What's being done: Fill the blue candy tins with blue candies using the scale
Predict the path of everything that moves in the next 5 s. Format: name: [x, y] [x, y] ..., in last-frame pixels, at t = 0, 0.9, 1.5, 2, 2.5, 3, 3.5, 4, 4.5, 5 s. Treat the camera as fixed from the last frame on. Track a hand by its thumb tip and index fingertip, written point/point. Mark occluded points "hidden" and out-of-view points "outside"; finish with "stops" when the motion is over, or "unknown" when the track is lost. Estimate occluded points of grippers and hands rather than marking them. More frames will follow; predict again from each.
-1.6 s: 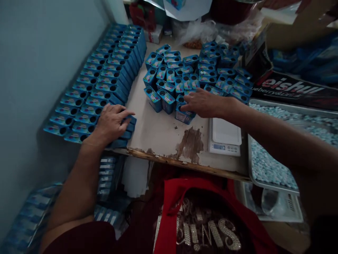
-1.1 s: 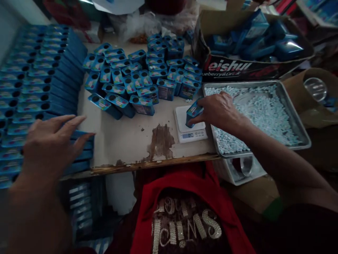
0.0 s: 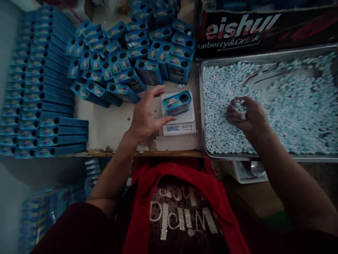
blue candy tin: [177, 104] [223, 106] [181, 102] [177, 104] [177, 104] [188, 96] [137, 92] [56, 112] [59, 113] [59, 113]
blue candy tin: [123, 93] [123, 93] [123, 93] [123, 93] [123, 93] [123, 93] [123, 93] [123, 93] [133, 98] [171, 103]
handful of blue candies: [239, 108] [268, 89] [257, 115] [247, 113] [237, 111] [224, 96] hidden hidden hidden hidden
left hand: [176, 119]/[163, 87] [218, 112]/[227, 98] [191, 107]/[183, 95] [162, 107]/[153, 89] [152, 107]/[145, 91] [194, 97]/[195, 96] [135, 95]/[135, 74] [59, 112]/[62, 103] [63, 118]/[48, 99] [175, 112]/[177, 92]
right hand: [235, 97]/[236, 107] outside/[257, 67] [258, 102]/[256, 107] [234, 107]/[237, 105] [230, 104]/[235, 101] [215, 89]/[223, 87] [211, 103]/[217, 104] [127, 93]/[128, 92] [137, 94]/[138, 93] [188, 96]/[183, 107]

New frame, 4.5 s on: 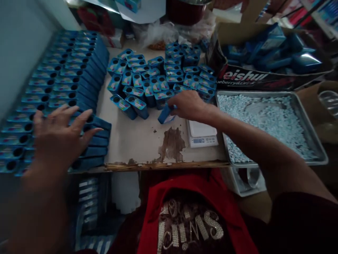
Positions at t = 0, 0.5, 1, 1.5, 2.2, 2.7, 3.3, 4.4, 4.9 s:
blue candy tin: [166, 114] [204, 120] [210, 122] [210, 122] [212, 121] [227, 123] [98, 80] [104, 113] [104, 113]
blue candy tin: [137, 106] [137, 106] [137, 106] [137, 106] [137, 106] [137, 106] [137, 106] [183, 116] [204, 120]
left hand: [103, 128]/[100, 109] [209, 127]/[207, 111] [199, 127]/[187, 112] [195, 127]/[189, 117] [212, 126]/[203, 114] [214, 124]/[224, 119] [110, 86]/[73, 63] [108, 118]/[104, 105] [143, 132]/[149, 114]
right hand: [171, 110]/[171, 110] [219, 115]/[211, 123] [225, 142]/[224, 138] [256, 122]/[240, 119] [234, 123]/[233, 120] [237, 120]/[232, 121] [208, 120]/[204, 119] [188, 115]/[192, 116] [232, 139]/[231, 127]

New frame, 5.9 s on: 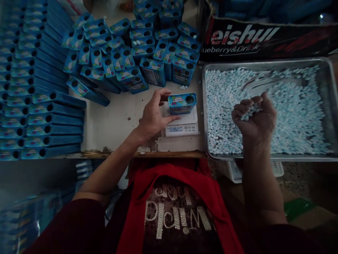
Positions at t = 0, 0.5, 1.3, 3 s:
blue candy tin: [182, 104] [182, 104] [37, 41] hidden
left hand: [181, 118]/[171, 93] [172, 117]/[158, 92] [49, 48]/[7, 7] [122, 109]/[122, 87]
right hand: [262, 92]/[250, 109] [229, 101]/[226, 104] [157, 90]/[150, 87] [219, 128]/[221, 117]

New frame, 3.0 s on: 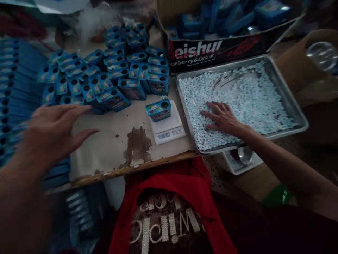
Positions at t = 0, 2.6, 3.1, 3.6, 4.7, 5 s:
blue candy tin: hidden [163, 111] [165, 115] [165, 115] [205, 106] [202, 102]
right hand: [203, 126]/[202, 116] [159, 117]/[165, 114] [200, 132]/[195, 118] unknown

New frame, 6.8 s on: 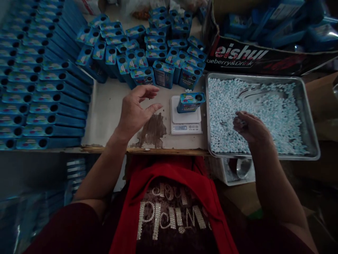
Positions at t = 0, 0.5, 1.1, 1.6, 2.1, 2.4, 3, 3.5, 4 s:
handful of blue candies: [239, 123] [235, 117] [232, 110] [207, 94] [250, 98] [236, 110] [225, 107] [222, 93] [214, 93]
left hand: [160, 107]/[158, 91] [174, 111]/[174, 94] [185, 116]/[181, 95] [179, 110]/[166, 91] [180, 94]/[175, 92] [192, 95]/[188, 95] [194, 92]/[189, 85] [162, 93]/[157, 90] [167, 98]/[165, 92]
right hand: [234, 114]/[237, 115] [227, 117]/[233, 116] [224, 105]/[227, 109] [196, 101]/[196, 98] [242, 85]/[252, 91] [231, 108]/[237, 104] [216, 99]/[220, 102] [217, 88]/[216, 84] [200, 85]/[211, 88]

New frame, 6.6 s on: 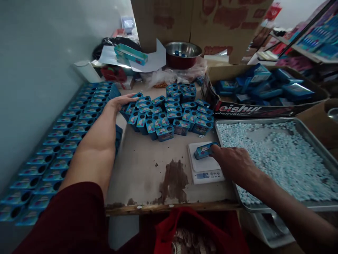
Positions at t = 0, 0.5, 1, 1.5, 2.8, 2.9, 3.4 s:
bunch of blue candy tins: [147, 114] [157, 124] [165, 129] stops
left hand: [141, 98]/[139, 96] [151, 108]/[148, 104] [167, 124]/[158, 110] [199, 158]/[197, 144] [202, 154]/[197, 143] [200, 154]/[196, 144] [201, 149]/[196, 140]
right hand: [218, 154]/[216, 155] [220, 149]/[215, 146] [243, 152]/[253, 162] [224, 152]/[228, 149] [214, 143]/[207, 146] [218, 139]/[212, 141] [243, 183]/[235, 166]

